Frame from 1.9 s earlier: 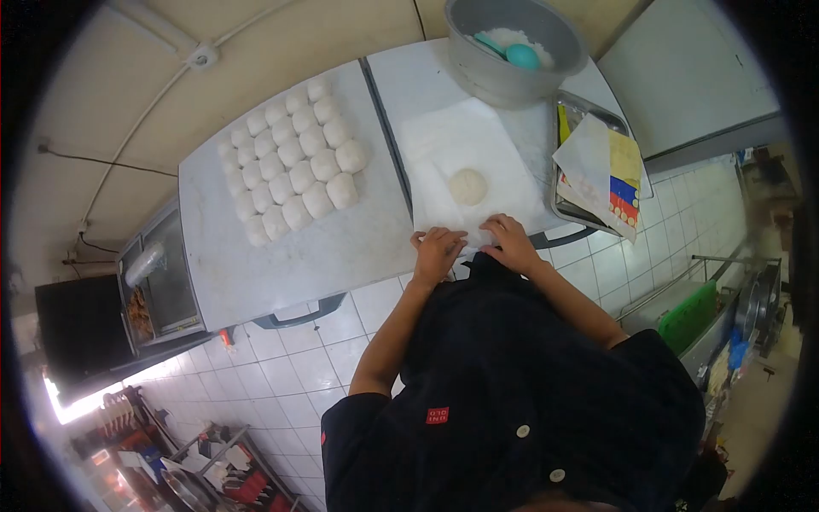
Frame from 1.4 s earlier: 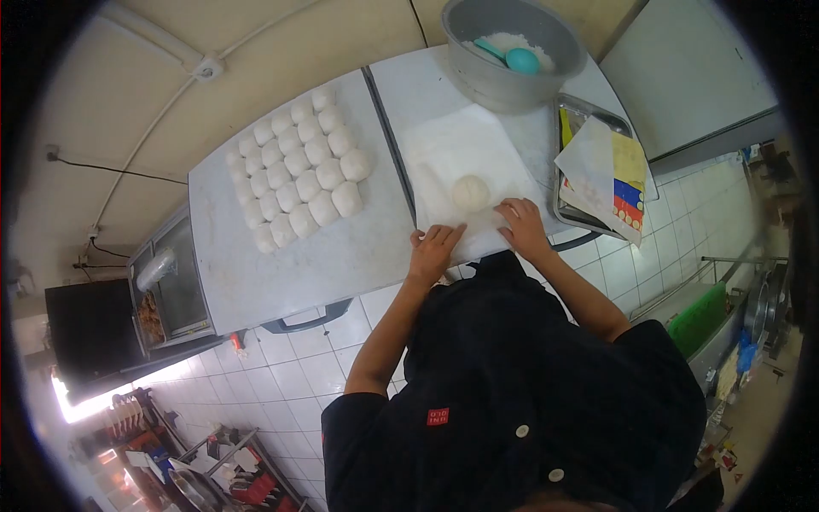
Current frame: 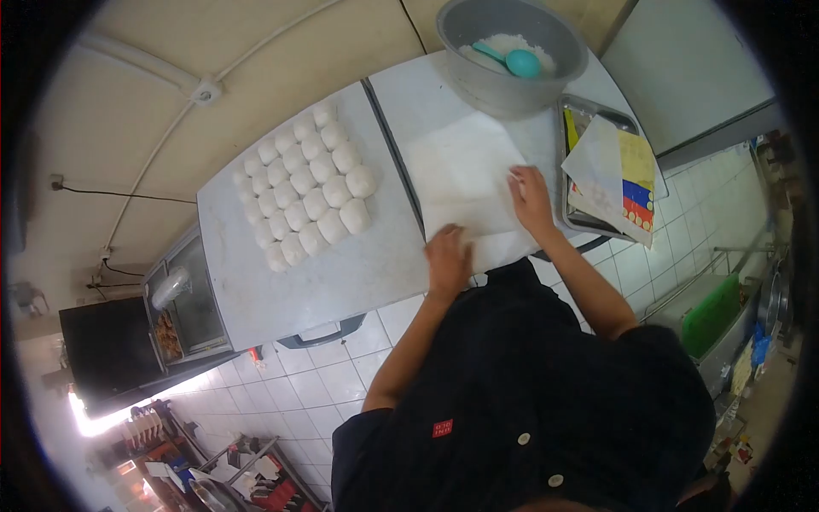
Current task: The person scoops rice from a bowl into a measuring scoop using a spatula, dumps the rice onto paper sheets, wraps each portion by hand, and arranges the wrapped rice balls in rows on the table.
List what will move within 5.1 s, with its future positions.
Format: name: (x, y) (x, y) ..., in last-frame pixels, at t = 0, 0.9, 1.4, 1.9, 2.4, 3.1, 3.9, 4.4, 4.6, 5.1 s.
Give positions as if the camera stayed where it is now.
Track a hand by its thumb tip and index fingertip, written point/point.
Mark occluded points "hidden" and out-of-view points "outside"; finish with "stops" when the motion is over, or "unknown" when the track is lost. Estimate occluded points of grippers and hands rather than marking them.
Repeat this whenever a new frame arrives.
white wrapping paper sheet: (470, 183) (469, 183) (473, 188) (475, 183) (476, 191) (469, 199) (405, 189) (393, 203) (404, 210) (487, 143)
round rice portion: hidden hidden (475, 217) (477, 210) (478, 214) (470, 209) (404, 189) (391, 203) (399, 210) (481, 150)
left hand: (471, 248)/(459, 226) (495, 244)/(483, 210) (461, 238)/(462, 220) (457, 206)/(458, 192) (454, 208)/(454, 207) (450, 211)/(448, 202) (369, 187)/(403, 178) (357, 205)/(387, 187) (371, 196)/(405, 185) (458, 131)/(478, 128)
right hand: (511, 178)/(514, 172) (480, 200)/(476, 195) (491, 229)/(490, 221) (497, 208)/(496, 187) (497, 215)/(497, 200) (484, 224)/(486, 202) (418, 202)/(413, 170) (389, 213)/(392, 192) (405, 191)/(402, 192) (490, 120)/(500, 133)

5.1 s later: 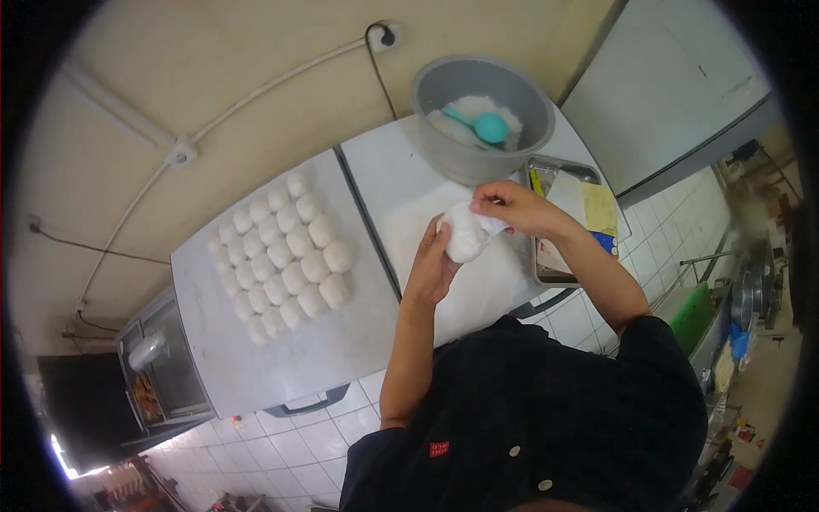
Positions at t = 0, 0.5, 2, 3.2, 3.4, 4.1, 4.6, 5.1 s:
teal measuring scoop: (486, 127) (486, 127) (486, 127) (486, 127) (486, 127) (486, 127) (486, 125) (545, 141)
white wrapping paper sheet: (467, 230) (490, 232) (421, 315) (441, 270) (442, 263) (449, 271) (451, 267) (473, 236)
round rice portion: (462, 238) (482, 234) (419, 313) (441, 281) (440, 278) (448, 273) (449, 269) (469, 232)
left hand: (440, 220)/(456, 211) (440, 234)/(487, 201) (373, 332)/(403, 283) (406, 303)/(426, 259) (406, 301)/(421, 259) (423, 278)/(443, 235) (412, 289)/(429, 239) (421, 251)/(451, 208)
right hand: (471, 211)/(479, 220) (511, 197)/(505, 210) (474, 305)/(474, 296) (488, 265)/(488, 255) (494, 276)/(497, 267) (460, 101)/(458, 97) (462, 104)/(457, 96) (609, 182)/(596, 147)

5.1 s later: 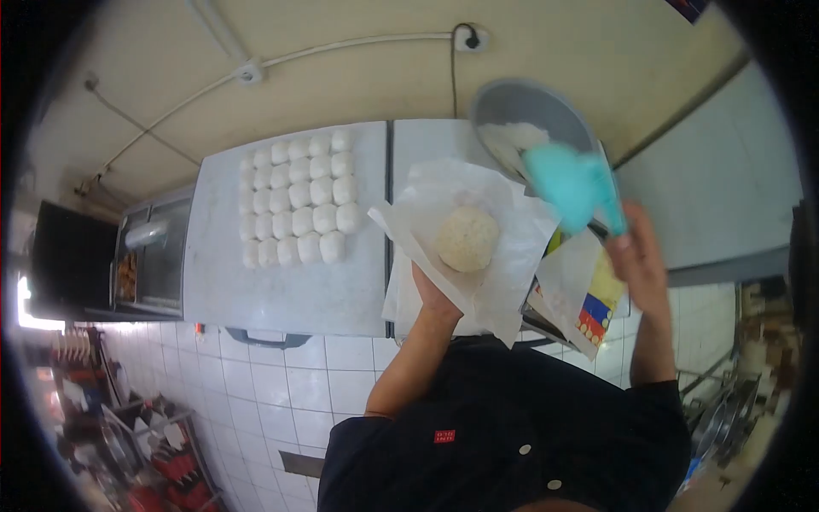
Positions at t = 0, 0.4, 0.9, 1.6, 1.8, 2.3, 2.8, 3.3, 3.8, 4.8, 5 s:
teal measuring scoop: (572, 186) (516, 262) (547, 287) (581, 294) (602, 305) (607, 298) (496, 257) (455, 276) (591, 262) (535, 165) (535, 165)
white wrapping paper sheet: (467, 243) (512, 257) (542, 272) (568, 261) (574, 254) (580, 279) stops
round rice portion: (467, 239) (514, 245) (574, 272) (610, 289) (627, 296) (621, 287) (489, 255) (470, 273) (452, 290) stops
left hand: (414, 236)/(457, 209) (449, 239)/(494, 223) (538, 253)/(561, 256) (568, 246)/(562, 242) (576, 243)/(566, 228) (540, 284)/(535, 248) (456, 293)/(429, 264) (443, 314)/(420, 284) (433, 324)/(434, 299) (403, 328)/(411, 322) (401, 300)/(403, 300)
right hand: (614, 245)/(615, 208) (540, 316)/(547, 281) (563, 328)/(569, 302) (603, 326)/(596, 312) (614, 332)/(614, 323) (611, 324)/(598, 308) (512, 290)/(496, 281) (468, 308)/(475, 282) (587, 294)/(599, 281) (491, 329)/(489, 323) (492, 315)/(492, 311)

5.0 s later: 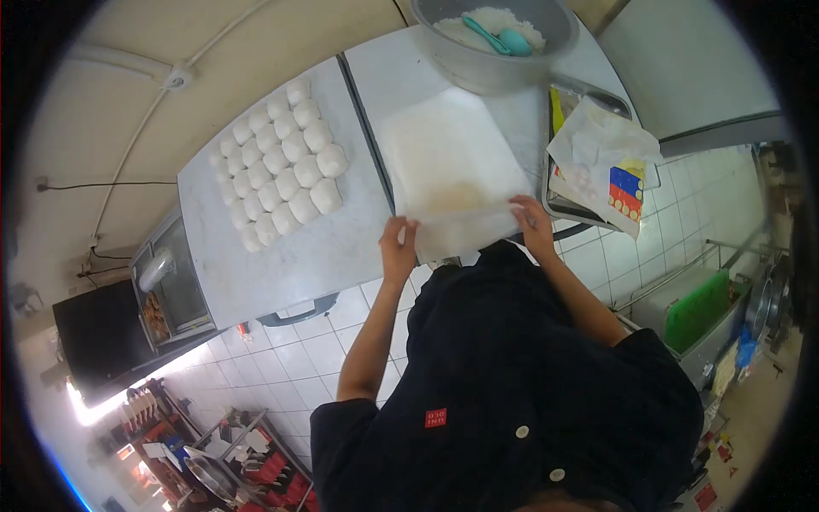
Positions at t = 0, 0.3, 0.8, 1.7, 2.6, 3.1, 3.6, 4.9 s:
round rice portion: (457, 202) (457, 202) (457, 202) hidden hidden hidden (444, 189) (458, 199)
left hand: (411, 223)/(414, 222) (413, 211)/(410, 205) (415, 200)/(416, 213) (438, 229)/(422, 208) (473, 236)/(461, 199) unknown
right hand: (515, 211)/(513, 207) (512, 198)/(513, 197) (513, 198)/(514, 198) (500, 189)/(515, 172) (467, 170)/(467, 147) (468, 170)/(465, 153) (465, 199)/(464, 196) (477, 208)/(480, 189)

